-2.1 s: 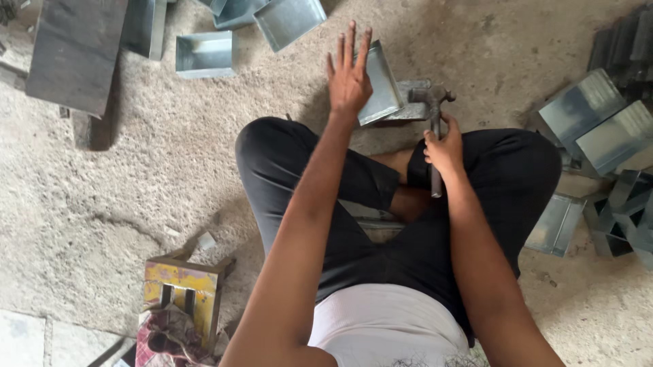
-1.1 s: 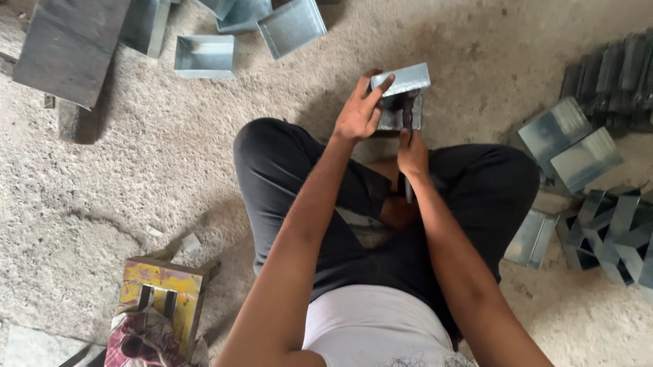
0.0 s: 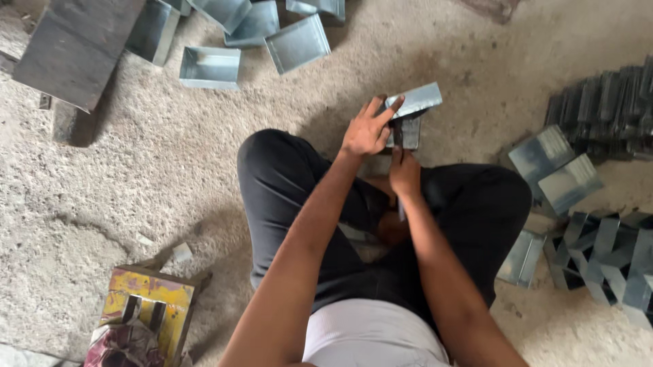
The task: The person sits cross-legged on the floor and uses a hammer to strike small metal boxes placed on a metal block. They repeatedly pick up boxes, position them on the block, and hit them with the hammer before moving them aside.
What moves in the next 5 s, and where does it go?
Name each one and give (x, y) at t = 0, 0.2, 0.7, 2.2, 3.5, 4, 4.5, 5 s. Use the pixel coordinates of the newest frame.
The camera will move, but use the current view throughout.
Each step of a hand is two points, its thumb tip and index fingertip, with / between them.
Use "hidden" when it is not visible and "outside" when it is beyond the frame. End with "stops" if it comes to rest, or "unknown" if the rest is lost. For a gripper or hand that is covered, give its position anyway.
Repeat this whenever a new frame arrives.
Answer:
ball-peen hammer: (398, 148) (397, 145) (401, 169) (425, 187) (443, 137) (432, 160) (470, 130) (439, 141)
small galvanized metal box: (413, 102) (416, 94) (353, 92) (180, 19) stops
small galvanized metal box: (540, 154) (540, 154) (540, 154) (386, 122) (373, 137) (380, 126) (383, 121) (380, 126)
left hand: (388, 127)/(402, 91) (391, 132)/(401, 98) (334, 101)/(316, 82) (342, 112)/(351, 113) (381, 119)/(394, 111) (392, 119)/(407, 104) (395, 115)/(396, 108) (394, 116)/(395, 112)
right hand: (395, 145)/(395, 145) (391, 148)/(391, 153) (398, 176)/(396, 173) (425, 150)/(424, 136) (437, 153)/(456, 130) (427, 157)/(441, 135) (461, 135)/(483, 111) (434, 143)/(449, 120)

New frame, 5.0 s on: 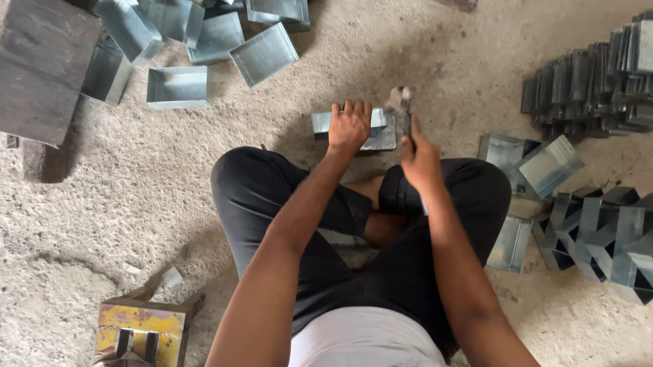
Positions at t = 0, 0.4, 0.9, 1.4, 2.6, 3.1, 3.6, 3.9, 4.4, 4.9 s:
ball-peen hammer: (407, 133) (413, 136) (379, 127) (374, 142) (429, 149) (407, 158) (399, 153) (406, 159) (407, 156) (427, 157)
small galvanized metal box: (349, 122) (382, 97) (392, 100) (388, 101) (361, 130) (352, 95) (353, 96) (351, 105) (350, 110) (359, 113)
left hand: (364, 112)/(364, 107) (363, 118)/(357, 103) (371, 123)/(363, 103) (369, 122)/(360, 105) (343, 118)/(336, 97) (369, 112)/(366, 77) (366, 111)/(369, 79) (352, 115)/(360, 100) (359, 136)/(358, 127) (349, 98)/(348, 111)
right hand: (402, 135)/(415, 111) (407, 156)/(429, 123) (374, 134)/(378, 110) (370, 149)/(373, 127) (421, 153)/(433, 132) (396, 159)/(408, 138) (393, 153)/(403, 134) (397, 160)/(410, 140) (398, 161)/(413, 142) (414, 167)/(436, 147)

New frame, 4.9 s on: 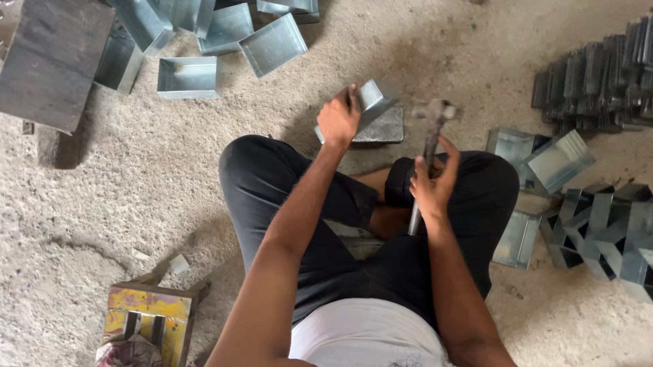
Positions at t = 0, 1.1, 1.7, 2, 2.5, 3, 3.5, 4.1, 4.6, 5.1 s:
ball-peen hammer: (430, 151) (385, 131) (413, 143) (412, 124) (426, 121) (419, 134) (393, 146) (381, 131) (374, 136) (379, 137)
small galvanized metal box: (362, 107) (382, 94) (365, 101) (350, 109) (351, 102) (353, 105) (376, 94) (387, 84) (385, 89) (389, 93)
left hand: (353, 92)/(352, 105) (350, 94)/(359, 103) (347, 112)/(332, 97) (326, 132)/(311, 117) (321, 119)/(316, 101) (322, 114)/(317, 91) (398, 89)/(406, 65) (411, 71)/(402, 69) (412, 75)/(398, 84) (415, 79)/(406, 80)
right hand: (416, 160)/(439, 140) (383, 146)/(386, 122) (406, 144)/(416, 131) (406, 137)/(421, 119) (415, 135)/(432, 119) (410, 139)/(425, 123) (387, 149)/(395, 131) (377, 139)/(383, 122) (372, 136)/(377, 123) (377, 143)/(386, 131)

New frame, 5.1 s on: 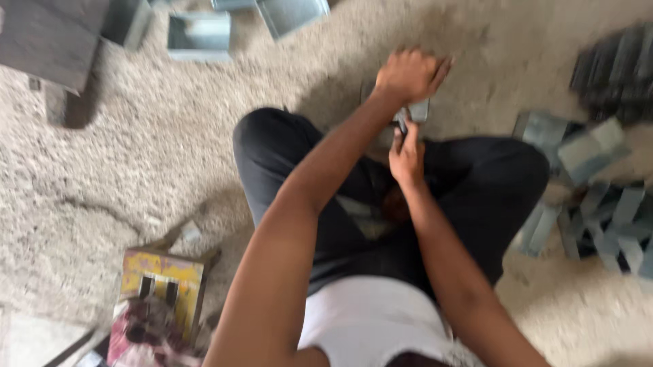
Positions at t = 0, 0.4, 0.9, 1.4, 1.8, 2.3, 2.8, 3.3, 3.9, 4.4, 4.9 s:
ball-peen hammer: (402, 126) (410, 133) (416, 131) (413, 139) (412, 128) (396, 126) (396, 127) (422, 136) (428, 132) (425, 131) (417, 121)
small galvanized metal box: (416, 80) (413, 86) (412, 87) (411, 94) (413, 84) (407, 72) (406, 77) (369, 77) (380, 96) (352, 108) (363, 115)
left hand: (448, 65)/(437, 66) (445, 61)/(433, 62) (447, 60)/(439, 60) (444, 71)/(428, 77) (445, 73)/(435, 63) (432, 63)/(426, 50) (428, 68)/(423, 53) (350, 54)/(347, 51) (362, 97)/(370, 81) (374, 90)/(383, 84) (372, 88)/(391, 80)
right hand: (399, 133)/(410, 120) (406, 128)/(417, 112) (412, 125)/(424, 105) (411, 129)/(424, 113) (405, 129)/(415, 114) (391, 132)/(396, 116) (391, 130)/(398, 118) (417, 138)/(426, 124) (418, 129)/(436, 119) (416, 134)/(435, 118) (410, 128)/(423, 107)

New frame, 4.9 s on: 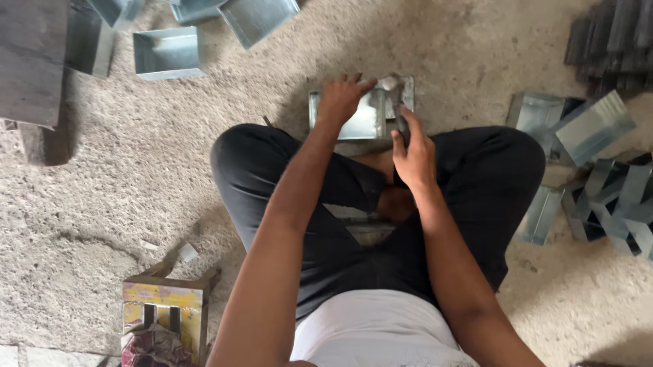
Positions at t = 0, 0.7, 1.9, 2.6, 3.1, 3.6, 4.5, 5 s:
ball-peen hammer: (400, 120) (438, 118) (333, 134) (364, 132) (418, 122) (417, 131) (430, 135) (348, 149)
small galvanized metal box: (348, 114) (355, 97) (405, 74) (373, 85) (358, 95) (349, 71) (397, 63) (405, 80)
left hand: (354, 86)/(373, 76) (369, 89)/(371, 78) (378, 92)/(374, 78) (374, 87)/(376, 68) (368, 77)/(370, 58) (375, 99)/(369, 92) (357, 67)/(361, 85) (367, 80)/(377, 88)
right hand: (394, 128)/(405, 105) (437, 118)/(456, 103) (381, 123)/(390, 89) (407, 122)/(423, 89) (422, 120)/(433, 99) (406, 131)/(424, 110) (419, 142)/(442, 117) (402, 154)/(413, 132)

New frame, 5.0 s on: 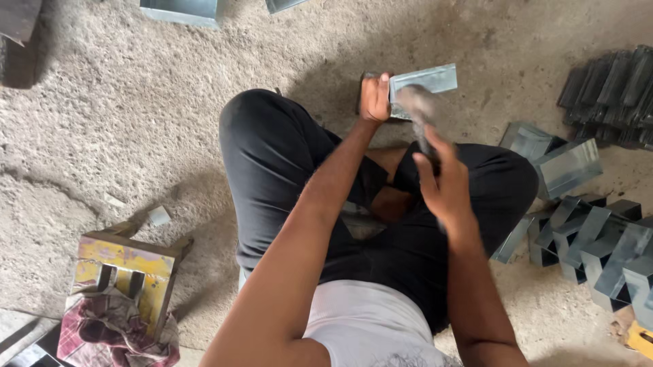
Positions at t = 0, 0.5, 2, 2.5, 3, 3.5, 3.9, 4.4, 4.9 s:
ball-peen hammer: (424, 141) (429, 133) (434, 151) (460, 168) (461, 188) (461, 188) (461, 188) (435, 151) (462, 119)
small galvanized metal box: (422, 86) (421, 87) (368, 91) hidden hidden hidden hidden hidden hidden
small galvanized metal box: (512, 239) (512, 239) (512, 239) (512, 239) (500, 247) (557, 190) (413, 99) (360, 116) (361, 112)
left hand: (386, 78)/(391, 88) (384, 82)/(386, 85) (343, 83)/(342, 74) (310, 42)/(311, 32) (322, 55)/(326, 49) (360, 82)/(362, 73) (361, 76)/(369, 60) (367, 90)/(385, 78) (375, 89)/(384, 79)
right hand: (432, 157)/(443, 137) (427, 138)/(442, 111) (411, 145)/(427, 133) (422, 172)/(427, 160) (453, 241)/(480, 235) (547, 214)/(552, 216) (415, 140)/(418, 137) (416, 144)/(434, 125) (432, 130)/(462, 100)

